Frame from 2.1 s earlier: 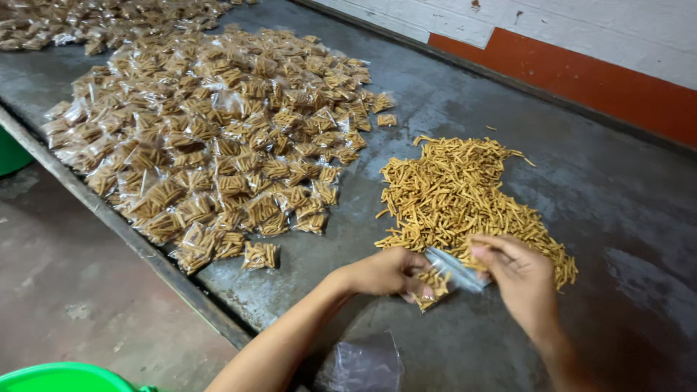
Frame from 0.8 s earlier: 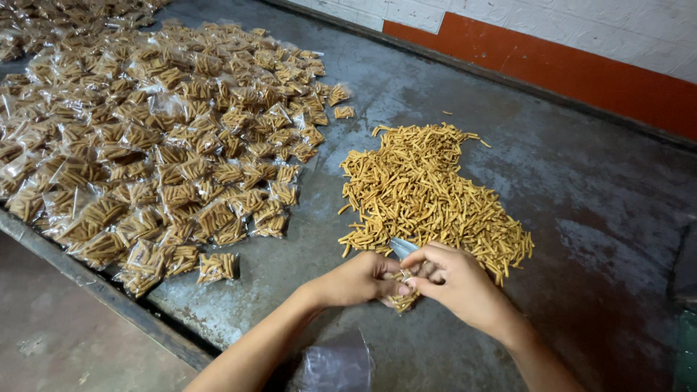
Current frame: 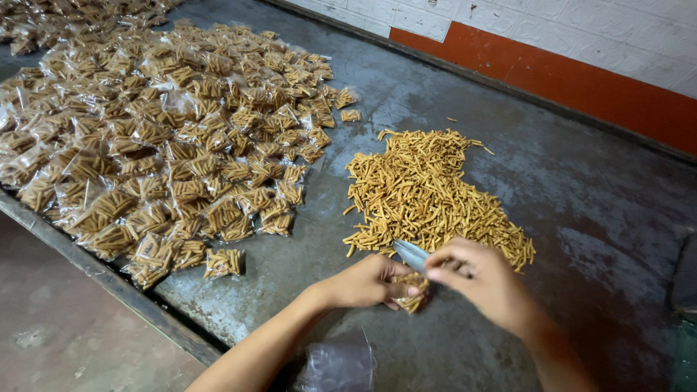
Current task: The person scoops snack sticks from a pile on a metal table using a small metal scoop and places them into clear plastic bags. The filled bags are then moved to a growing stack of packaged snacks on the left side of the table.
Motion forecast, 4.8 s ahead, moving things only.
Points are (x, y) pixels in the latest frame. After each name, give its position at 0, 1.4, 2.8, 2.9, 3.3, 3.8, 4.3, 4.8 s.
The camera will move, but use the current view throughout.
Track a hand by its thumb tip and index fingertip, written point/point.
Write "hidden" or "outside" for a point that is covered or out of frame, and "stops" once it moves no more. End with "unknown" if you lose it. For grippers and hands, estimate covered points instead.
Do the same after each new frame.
small clear plastic snack bag: (411, 291) (410, 297) (412, 291) (411, 293) (417, 285) (445, 292) (402, 267) (418, 262)
left hand: (419, 295)/(413, 301) (420, 305)/(439, 261) (419, 306)/(423, 304) (418, 308)/(422, 307) (416, 302)/(434, 283) (396, 264)/(434, 267) (407, 259)/(406, 247) (398, 271)/(424, 264)
right hand: (429, 276)/(425, 271) (432, 277)/(427, 271) (419, 277)/(413, 266) (414, 282)/(410, 275) (452, 248)/(450, 241) (430, 279)/(440, 289) (417, 259)/(422, 260) (431, 251)/(440, 266)

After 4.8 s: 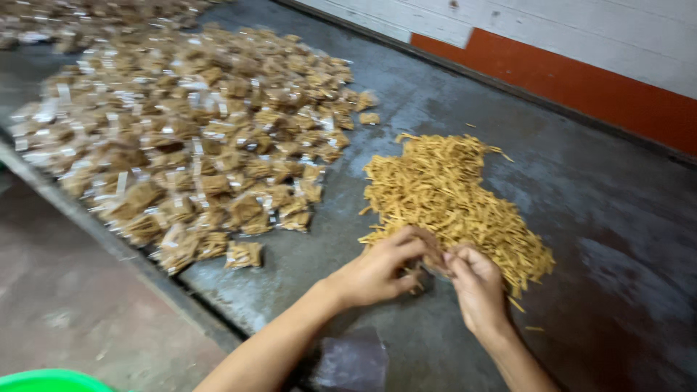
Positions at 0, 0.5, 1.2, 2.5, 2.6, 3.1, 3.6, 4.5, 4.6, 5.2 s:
small metal scoop: (421, 258) (413, 263) (417, 263) (354, 259) (395, 242) (453, 256) (478, 242) (459, 265) (478, 257) (459, 257)
small clear plastic snack bag: (433, 265) (220, 152) hidden hidden hidden hidden hidden hidden hidden hidden
small clear plastic snack bag: hidden hidden hidden hidden hidden (349, 340) (392, 234) (425, 282) (438, 289) (440, 288)
left hand: (413, 273)/(440, 266) (216, 147)/(219, 149) (328, 335)/(324, 276) (355, 336)/(345, 334) (358, 340)/(348, 334) (348, 328)/(351, 331) (395, 217)/(391, 238) (431, 282)/(442, 265) (435, 298)/(449, 282) (443, 293)/(440, 291)
right hand: (447, 256)/(455, 271) (413, 269)/(416, 280) (422, 266)/(421, 270) (362, 262)/(361, 271) (402, 249)/(408, 257) (459, 270)/(454, 265) (486, 257)/(487, 250) (474, 264)/(470, 254) (494, 258)/(490, 250) (477, 285)/(450, 263)

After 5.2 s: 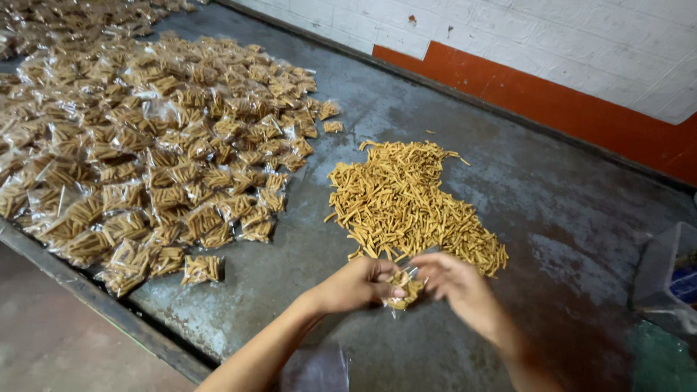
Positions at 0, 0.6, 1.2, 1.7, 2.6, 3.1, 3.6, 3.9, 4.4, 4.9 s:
small clear plastic snack bag: (402, 291) (407, 295) (413, 309) (405, 298) (418, 303) (412, 301) (416, 301) (415, 296) (412, 293) (407, 276)
left hand: (405, 296)/(402, 293) (412, 306)/(417, 307) (394, 271)/(419, 312) (413, 314)/(423, 284) (422, 309)/(419, 310) (422, 332)/(417, 316) (422, 303)/(424, 310) (421, 304)/(422, 309) (414, 283)/(412, 275) (407, 269)/(398, 271)
right hand: (438, 286)/(412, 266) (414, 288)/(409, 276) (418, 288)/(426, 297) (417, 304)/(408, 285) (422, 283)/(420, 291) (417, 287)/(418, 285) (429, 268)/(418, 278) (418, 291)/(416, 262) (419, 277)/(421, 278) (417, 274)/(417, 278)

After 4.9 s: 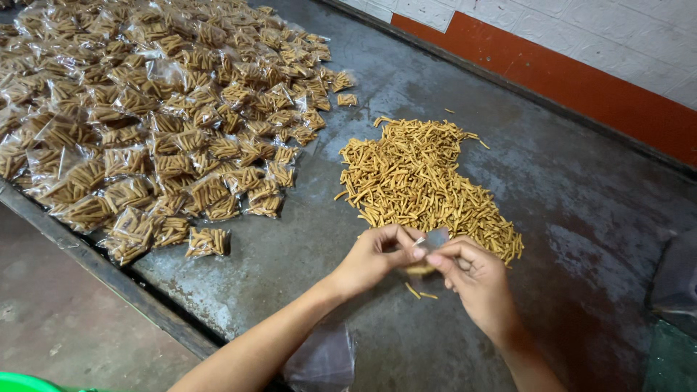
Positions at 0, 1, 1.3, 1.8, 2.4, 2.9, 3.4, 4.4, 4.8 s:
small metal scoop: (432, 240) (432, 240) (432, 240) (432, 240) (432, 240) (431, 244) (438, 247) (425, 266) (465, 226)
small clear plastic snack bag: (421, 261) (426, 245) (424, 257) (430, 266) (242, 145) hidden hidden hidden hidden
small clear plastic snack bag: hidden hidden hidden hidden hidden (317, 347) (336, 294) (394, 270) (413, 275)
left hand: (422, 254)/(412, 256) (428, 253)/(412, 229) (419, 247)/(417, 238) (425, 266)/(437, 263) (234, 143)/(231, 146) (325, 329)/(326, 325) (330, 283)/(333, 284) (404, 262)/(404, 252) (421, 277)/(424, 277)
right hand: (432, 260)/(432, 264) (439, 255)/(449, 274) (435, 261)/(449, 231) (442, 256)/(428, 261) (384, 289)/(374, 287) (452, 253)/(445, 251) (453, 253)/(452, 250) (436, 267)/(432, 261) (494, 238)/(486, 231)

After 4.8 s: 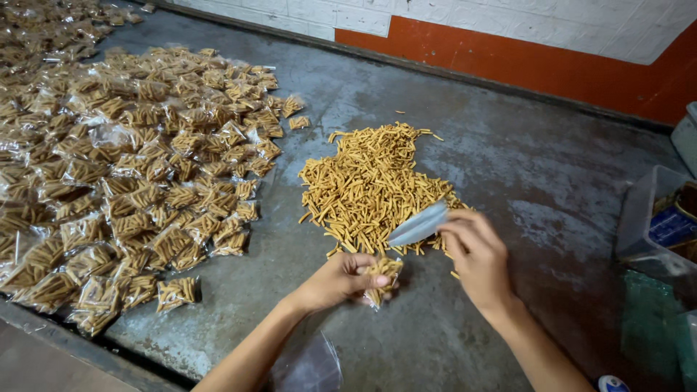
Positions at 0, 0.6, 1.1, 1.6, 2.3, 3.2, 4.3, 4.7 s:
small metal scoop: (418, 224) (393, 256) stops
small clear plastic snack bag: (380, 281) (387, 290) (398, 289) (403, 291) (400, 301) (402, 306) (406, 296) (401, 293)
left hand: (388, 282)/(393, 280) (402, 298)/(399, 293) (401, 307)/(404, 293) (402, 309)/(412, 279) (405, 309)/(409, 311) (408, 321)/(407, 314) (409, 313)/(415, 308) (410, 306)/(410, 296)
right hand: (447, 230)/(437, 225) (419, 251)/(414, 241) (402, 282)/(393, 271) (408, 282)/(399, 272) (408, 276)/(393, 273) (415, 287)/(401, 277) (401, 287)/(405, 288) (403, 278)/(406, 280)

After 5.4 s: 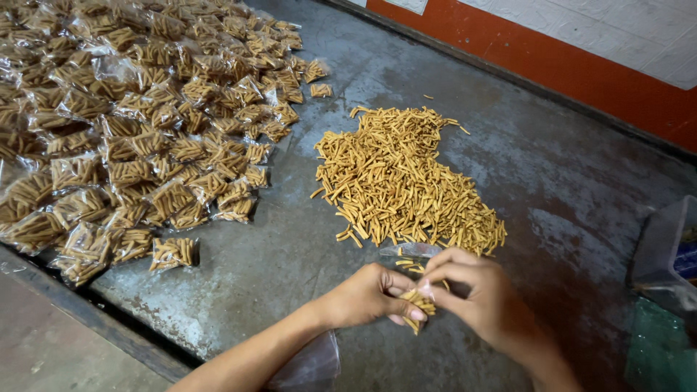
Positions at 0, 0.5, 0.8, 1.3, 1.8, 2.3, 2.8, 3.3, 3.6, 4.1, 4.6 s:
small metal scoop: (411, 250) (411, 250) (411, 250) (411, 250) (411, 250) (411, 250) (411, 250) (411, 250) (414, 248) (427, 294) (409, 232)
small clear plastic snack bag: (418, 304) (418, 294) (455, 301) (405, 275) (412, 254) (426, 266) (232, 113) hidden hidden hidden hidden
small clear plastic snack bag: hidden hidden hidden hidden hidden hidden (299, 344) (299, 344) (299, 344) (299, 355) (315, 306)
left hand: (423, 319)/(428, 312) (421, 311)/(434, 287) (404, 281)/(436, 247) (401, 269)/(406, 268) (408, 257)/(402, 232) (384, 276)/(428, 261) (225, 110)/(234, 113) (293, 249)/(283, 244) (307, 328)/(296, 316) (305, 344)/(293, 307) (324, 284)/(320, 294)
right hand: (423, 292)/(423, 290) (419, 287)/(427, 286) (475, 289)/(460, 280) (417, 269)/(422, 269) (411, 267)/(427, 282) (431, 256)/(421, 249) (404, 271)/(395, 291) (394, 276)/(392, 300) (436, 272)/(432, 249) (454, 287)/(455, 294) (428, 244)/(426, 243)

